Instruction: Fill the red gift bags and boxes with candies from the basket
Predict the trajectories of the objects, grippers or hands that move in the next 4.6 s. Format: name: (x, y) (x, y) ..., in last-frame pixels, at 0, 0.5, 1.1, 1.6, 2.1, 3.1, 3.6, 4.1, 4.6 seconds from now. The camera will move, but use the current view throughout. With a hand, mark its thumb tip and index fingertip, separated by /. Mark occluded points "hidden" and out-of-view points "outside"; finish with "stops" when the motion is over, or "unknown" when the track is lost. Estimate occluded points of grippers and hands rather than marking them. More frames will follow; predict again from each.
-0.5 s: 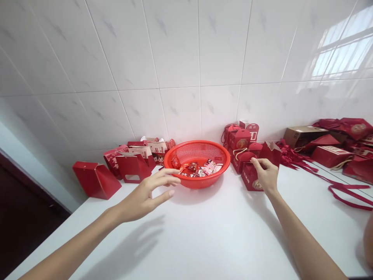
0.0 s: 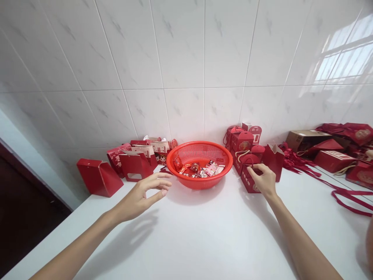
red paper gift bag with window: (100, 177) (100, 177) (100, 177) hidden hidden (188, 204) (192, 203) (201, 203) (199, 206)
left hand: (167, 190)/(170, 190) (170, 195)/(174, 196) (121, 155)/(118, 151) unknown
right hand: (248, 165)/(249, 168) (246, 165)/(247, 169) (238, 170)/(238, 166) (222, 184)/(220, 180) (208, 193)/(205, 177) (200, 205)/(197, 182) (202, 201)/(201, 179) (213, 196)/(208, 177) (215, 202)/(208, 186)

